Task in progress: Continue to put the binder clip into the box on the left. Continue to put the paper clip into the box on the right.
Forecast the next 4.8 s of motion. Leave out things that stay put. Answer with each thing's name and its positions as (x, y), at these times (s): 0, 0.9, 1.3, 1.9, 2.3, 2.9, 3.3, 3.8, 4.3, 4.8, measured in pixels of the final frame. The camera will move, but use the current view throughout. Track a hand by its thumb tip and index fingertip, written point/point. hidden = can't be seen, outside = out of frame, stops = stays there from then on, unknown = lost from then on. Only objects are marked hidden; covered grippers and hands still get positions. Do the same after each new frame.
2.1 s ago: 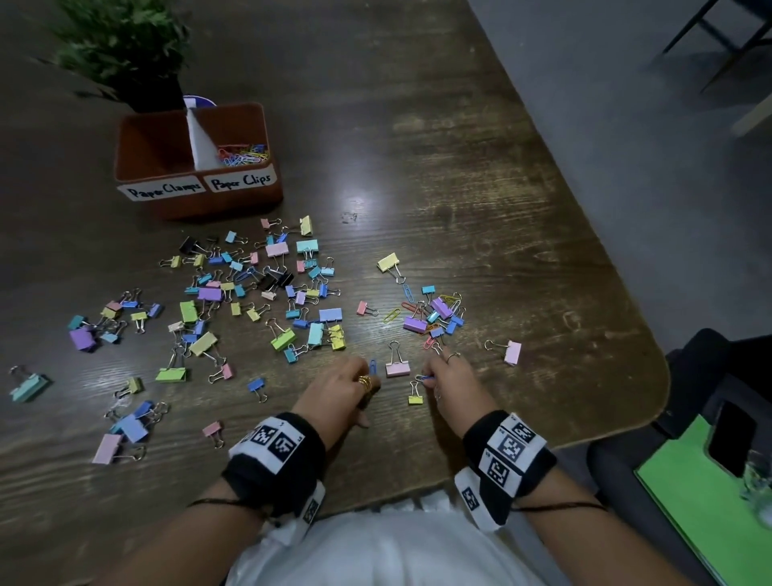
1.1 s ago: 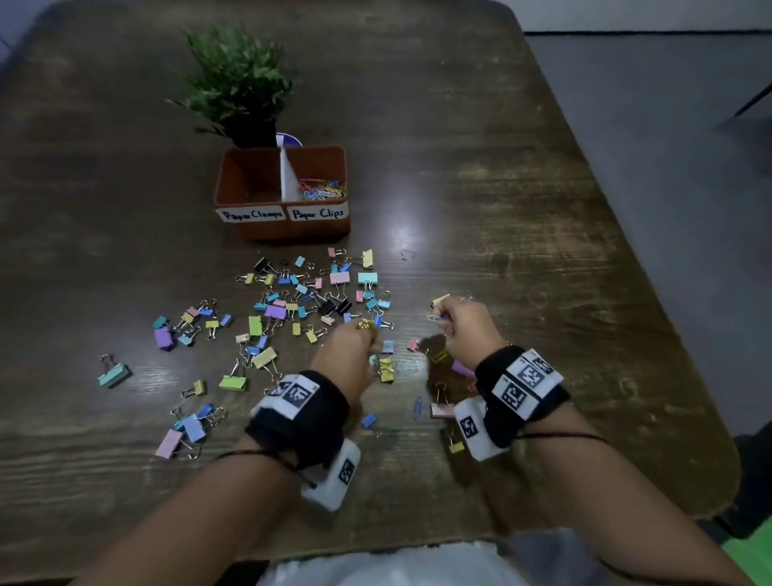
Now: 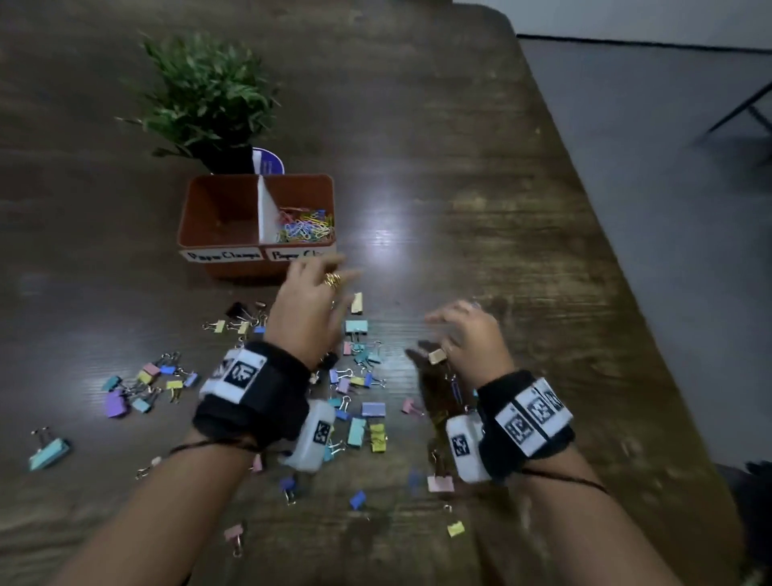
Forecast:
large purple binder clip: (493, 417) (493, 417) (493, 417) (481, 401) (468, 402) (451, 400) (431, 394) (411, 369) hidden hidden
left hand: (351, 297)/(353, 277) (486, 458)/(481, 428) (473, 451)/(469, 433) (465, 404)/(454, 375) (477, 404)/(470, 408) (454, 399)/(453, 402) (431, 395)/(428, 396) (411, 374)/(404, 379) (360, 360)/(358, 330) (294, 257)/(291, 252)
right hand: (438, 340)/(425, 324) (516, 447)/(507, 434) (508, 421)/(499, 405) (509, 400)/(495, 389) (482, 411)/(469, 394) (464, 408)/(469, 399) (446, 404)/(445, 401) (443, 370)/(442, 366) (422, 339)/(424, 334) (331, 224)/(329, 216)

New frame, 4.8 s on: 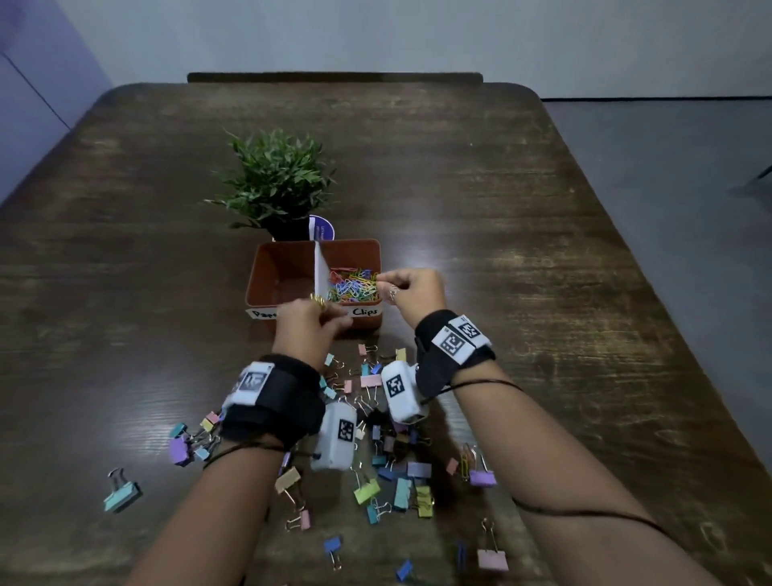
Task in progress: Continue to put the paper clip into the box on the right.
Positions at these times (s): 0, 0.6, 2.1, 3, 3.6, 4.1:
left hand: (348, 317)/(345, 313) (413, 419)/(415, 391) (465, 467)/(455, 456) (454, 467)/(450, 454) (454, 485)/(455, 465) (439, 466)/(448, 475)
right hand: (380, 286)/(378, 278) (512, 437)/(499, 421) (559, 500)/(536, 489) (493, 470)/(488, 456) (529, 480)/(516, 485) (507, 482)/(499, 478)

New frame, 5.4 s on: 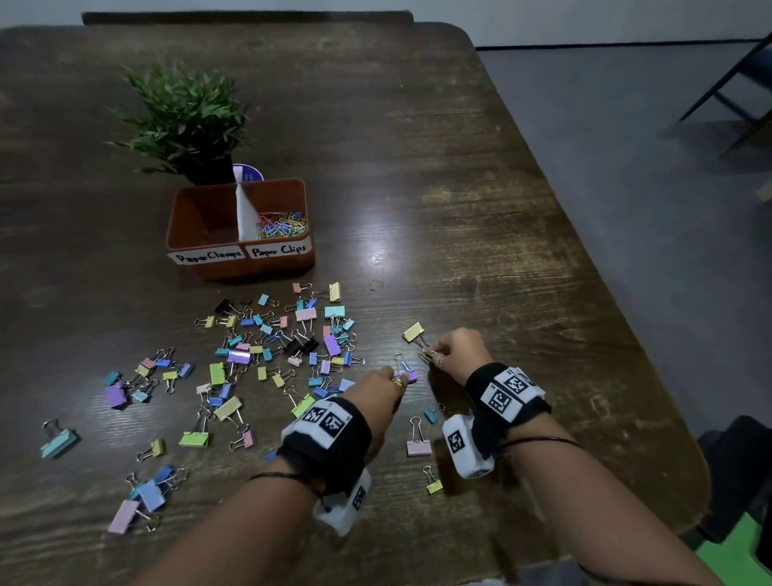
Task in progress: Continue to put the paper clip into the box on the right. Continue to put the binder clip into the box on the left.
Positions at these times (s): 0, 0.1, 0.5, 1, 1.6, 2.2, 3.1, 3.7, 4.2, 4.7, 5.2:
large purple binder clip: (409, 377) (409, 377) (409, 377) (409, 377) (409, 377) (395, 392) (387, 412) stops
large light blue binder clip: hidden hidden hidden (350, 388) (350, 388) (350, 388) (350, 388) (350, 388) (361, 383) (372, 379) (378, 382)
bunch of colored paper clips: (427, 356) (425, 361) (405, 354) (300, 215) hidden hidden hidden hidden hidden hidden hidden
left hand: (384, 411)/(404, 373) (370, 422)/(397, 370) (354, 355)/(374, 356) (259, 213)/(261, 214) (343, 330)/(342, 319) (400, 399)/(386, 395) (295, 390)/(299, 367) (288, 367)/(295, 361) (316, 393)/(311, 385) (292, 426)/(297, 405) (316, 428)/(300, 413)
right hand: (437, 356)/(429, 350) (432, 360)/(424, 354) (416, 353)/(402, 352) (304, 217)/(291, 210) (379, 320)/(370, 314) (399, 377)/(397, 373) (347, 292)/(343, 297) (293, 255)/(292, 248) (352, 383)/(352, 382) (369, 381)/(367, 371) (351, 394)/(357, 387)

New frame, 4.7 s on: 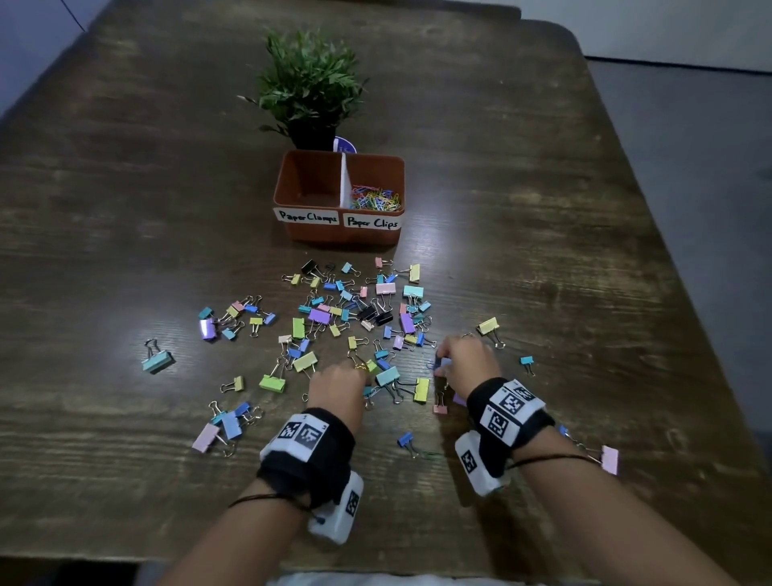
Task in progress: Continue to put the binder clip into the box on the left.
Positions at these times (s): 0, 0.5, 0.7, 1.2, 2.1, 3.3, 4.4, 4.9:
large light blue binder clip: (443, 364) (449, 368) (451, 369) (457, 373) stops
left hand: (362, 391)/(368, 372) (385, 397)/(369, 381) (387, 399)/(377, 386) (299, 381)/(290, 388) (284, 415)/(285, 417) (334, 215)/(351, 206) (341, 382)/(341, 331) (337, 379)/(339, 326)
right hand: (440, 364)/(438, 355) (423, 373)/(429, 368) (428, 402)/(429, 400) (441, 443)/(433, 427) (436, 413)/(427, 414) (385, 211)/(372, 210) (367, 300)/(365, 301) (387, 196)/(383, 186)

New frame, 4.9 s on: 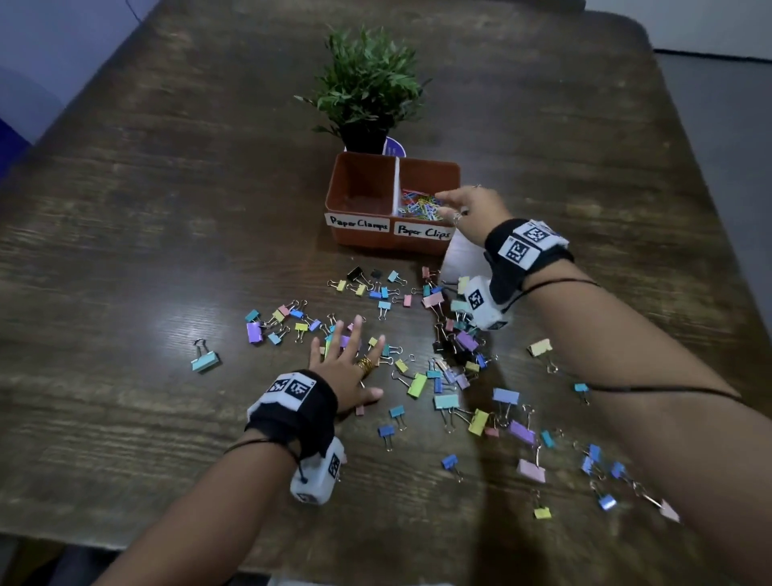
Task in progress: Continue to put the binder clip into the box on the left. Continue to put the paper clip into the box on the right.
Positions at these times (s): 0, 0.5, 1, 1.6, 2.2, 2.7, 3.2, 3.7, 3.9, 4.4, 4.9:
large purple binder clip: (255, 332) (255, 332) (255, 332) (255, 332) (255, 332) (268, 334) (303, 347) (330, 348) (330, 340) (348, 258) hidden
large teal binder clip: (205, 361) (205, 361) (205, 361) (205, 361) (205, 361) (228, 356) hidden hidden hidden hidden hidden
large pink binder clip: (668, 511) (668, 511) (668, 511) (668, 511) (563, 431) (483, 393) hidden hidden hidden hidden hidden
large pink binder clip: (532, 470) (532, 470) (528, 485) hidden hidden hidden hidden hidden hidden hidden hidden
large light blue binder clip: (505, 396) (505, 396) (504, 393) (432, 373) stops
left hand: (381, 392)/(384, 337) (522, 491)/(531, 439) (464, 487)/(452, 410) (353, 442)/(339, 391) (365, 453)/(344, 375) (305, 368)/(270, 333) (338, 360)/(287, 323) (339, 359)/(325, 342) (336, 354)/(330, 332) (346, 269)/(347, 249) (358, 198)/(356, 187)
right hand: (443, 207)/(439, 195) (604, 430)/(607, 395) (504, 428)/(521, 384) (475, 432)/(474, 390) (496, 449)/(522, 413) (469, 427)/(484, 386) (456, 389)/(449, 375) (454, 369)/(445, 363) (448, 368)/(439, 359) (436, 383)/(437, 381) (451, 350)/(433, 342)

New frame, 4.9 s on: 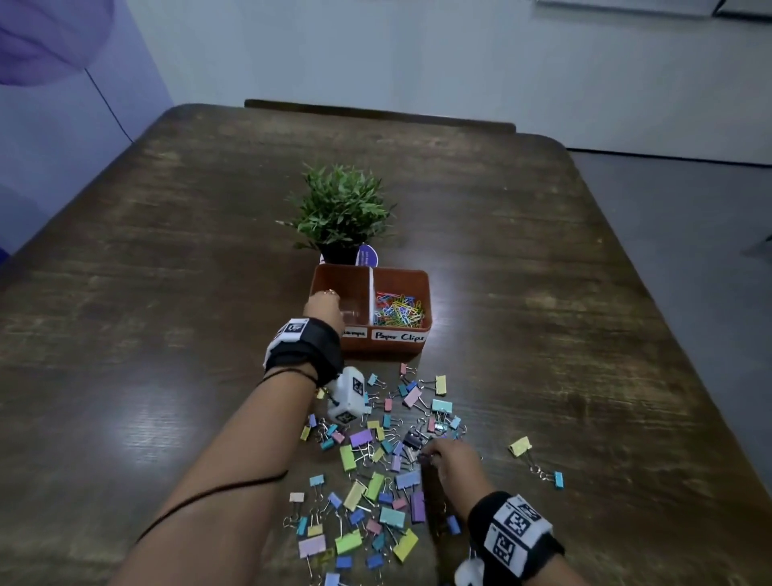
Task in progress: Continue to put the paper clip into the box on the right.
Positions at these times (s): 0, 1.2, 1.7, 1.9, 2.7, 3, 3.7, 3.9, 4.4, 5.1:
large pale yellow binder clip: (520, 446) (520, 446) (520, 446) (520, 446) (520, 446) (509, 448) (482, 452) (474, 453) stops
left hand: (336, 308)/(334, 297) (310, 431)/(303, 418) (303, 441)/(304, 426) (306, 426)/(309, 417) (356, 321)/(347, 301) (382, 410)/(380, 380) (382, 441)/(366, 424) (393, 442)/(383, 407) (384, 437)/(383, 425) (384, 428)/(392, 414)
right hand: (435, 458)/(417, 449) (352, 411)/(337, 385) (372, 403)/(366, 402) (368, 388)/(361, 382) (392, 351)/(384, 331) (493, 431)/(487, 417) (498, 459)/(489, 441) (477, 457)/(464, 437) (471, 456)/(462, 443) (465, 455)/(466, 447)

